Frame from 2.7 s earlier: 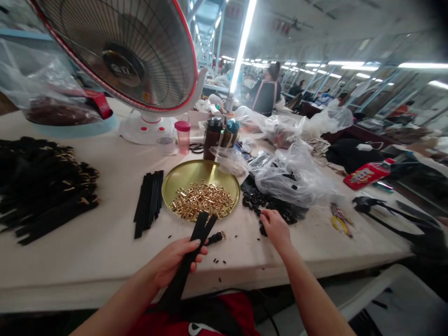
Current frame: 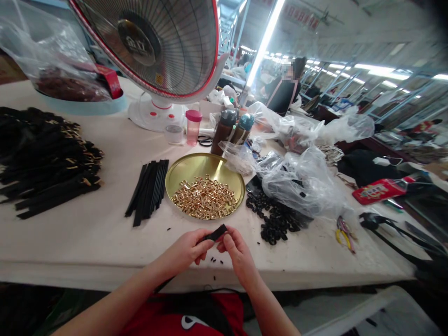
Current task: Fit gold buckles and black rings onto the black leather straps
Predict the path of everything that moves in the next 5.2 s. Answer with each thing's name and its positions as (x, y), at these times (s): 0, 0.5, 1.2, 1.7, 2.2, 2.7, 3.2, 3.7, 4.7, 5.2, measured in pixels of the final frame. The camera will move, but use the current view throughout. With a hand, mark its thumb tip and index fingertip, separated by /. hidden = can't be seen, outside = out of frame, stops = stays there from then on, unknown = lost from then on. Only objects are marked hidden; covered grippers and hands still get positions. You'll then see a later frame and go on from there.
black leather strap: (195, 251) (180, 260) (173, 257) (185, 256) (192, 252) (187, 253) (187, 258) (184, 262) (198, 262) (196, 269)
gold buckle: hidden hidden (215, 209) (204, 229) (212, 233) (210, 235) (208, 245) (222, 238) (213, 248) (213, 258)
left hand: (215, 242)/(218, 241) (198, 242)/(200, 243) (195, 236)/(193, 240) (205, 230)/(205, 232) (210, 238)/(206, 240) (205, 239)/(203, 240) (204, 252)/(205, 252) (205, 249)/(205, 256) (210, 260)/(209, 267) (213, 260)/(207, 268)
right hand: (227, 235)/(223, 229) (225, 211)/(224, 211) (215, 208)/(217, 211) (208, 229)/(208, 234) (212, 233)/(215, 233) (217, 243)/(220, 226) (212, 253)/(216, 228) (224, 242)/(225, 232) (219, 249)/(218, 250) (220, 251)/(218, 261)

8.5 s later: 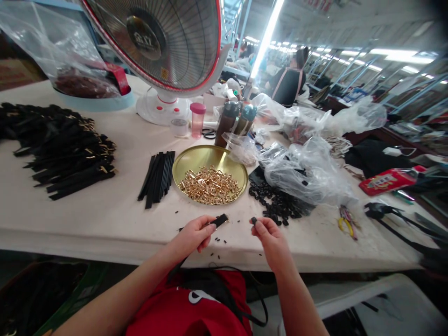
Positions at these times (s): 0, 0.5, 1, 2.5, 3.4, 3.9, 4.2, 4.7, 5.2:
black leather strap: (196, 240) (197, 229) (196, 232) (194, 241) (195, 238) (195, 239) (192, 237) (193, 239) (195, 217)
gold buckle: (226, 217) (226, 216) hidden hidden hidden hidden (226, 230) hidden hidden
black ring: (253, 221) (232, 222) (227, 225) (222, 230) (219, 238) (225, 234) (215, 235) hidden hidden
left hand: (217, 227)/(218, 225) (219, 226)/(217, 231) (216, 229)/(214, 235) (216, 234)/(216, 241) (214, 239)/(216, 228) (212, 245)/(210, 244) (216, 245)/(219, 241) (213, 243)/(216, 242) (217, 220)/(215, 216)
right hand: (260, 223)/(258, 222) (235, 221)/(234, 220) (230, 224)/(227, 219) (227, 230)/(225, 224) (222, 234)/(219, 233) (228, 234)/(225, 233) (220, 230)/(225, 227) (216, 237)/(218, 233) (222, 213)/(221, 209)

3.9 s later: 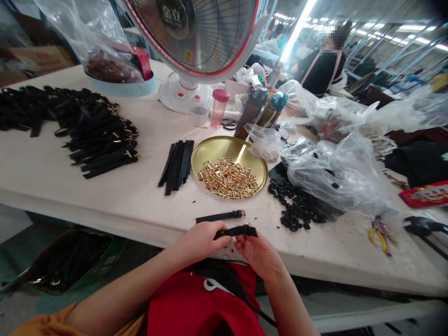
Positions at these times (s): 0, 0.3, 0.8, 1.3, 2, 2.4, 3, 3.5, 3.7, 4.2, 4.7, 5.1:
black leather strap: (223, 233) (219, 232) (218, 233) (221, 211) (220, 213) stops
black leather strap: hidden hidden hidden hidden (178, 167) (213, 219) (228, 227) (224, 225) (225, 224) (216, 232) (221, 220) (211, 211)
gold buckle: hidden (246, 225) hidden hidden (243, 210) stops
black ring: (245, 230) (235, 230) hidden hidden (235, 213) stops
black ring: hidden hidden hidden hidden hidden hidden (287, 196) (257, 211) (257, 213) (241, 223) (236, 211) (222, 200)
left hand: (231, 239)/(228, 237) (236, 240)/(238, 235) (231, 237)/(234, 236) (236, 214)/(234, 210) (181, 169)/(177, 170) (224, 211)/(227, 210) (239, 221)/(245, 218) (235, 215)/(240, 221) (231, 222)/(232, 220) (234, 227)/(230, 235) (229, 217)/(234, 207) (221, 202)/(224, 205)
right hand: (248, 230)/(245, 229) (240, 224)/(244, 223) (235, 231)/(236, 227) (242, 207)/(240, 203) (245, 205)/(243, 202) (276, 199)/(277, 194) (287, 199)/(288, 193) (260, 210)/(260, 210) (260, 211)/(258, 212) (244, 223)/(243, 216) (236, 215)/(243, 200) (243, 185)/(244, 190)

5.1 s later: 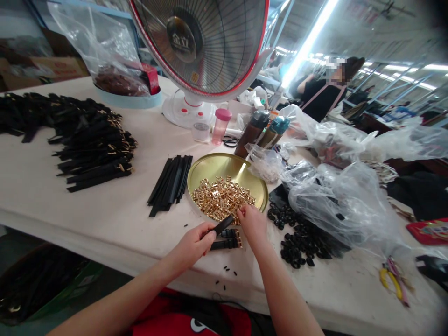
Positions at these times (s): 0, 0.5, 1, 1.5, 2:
black leather strap: (204, 243) (208, 253) (206, 268) (209, 268) (213, 276)
gold buckle: (239, 215) (228, 237) (240, 244) (228, 262) (228, 275)
left hand: (216, 233)/(220, 235) (228, 234)/(223, 241) (221, 259)/(220, 268) (227, 264)/(222, 272) (228, 270)/(224, 278)
right hand: (242, 210)/(243, 215) (230, 244)/(230, 247) (243, 250)/(244, 243) (233, 258)/(230, 262) (231, 266)/(230, 267)

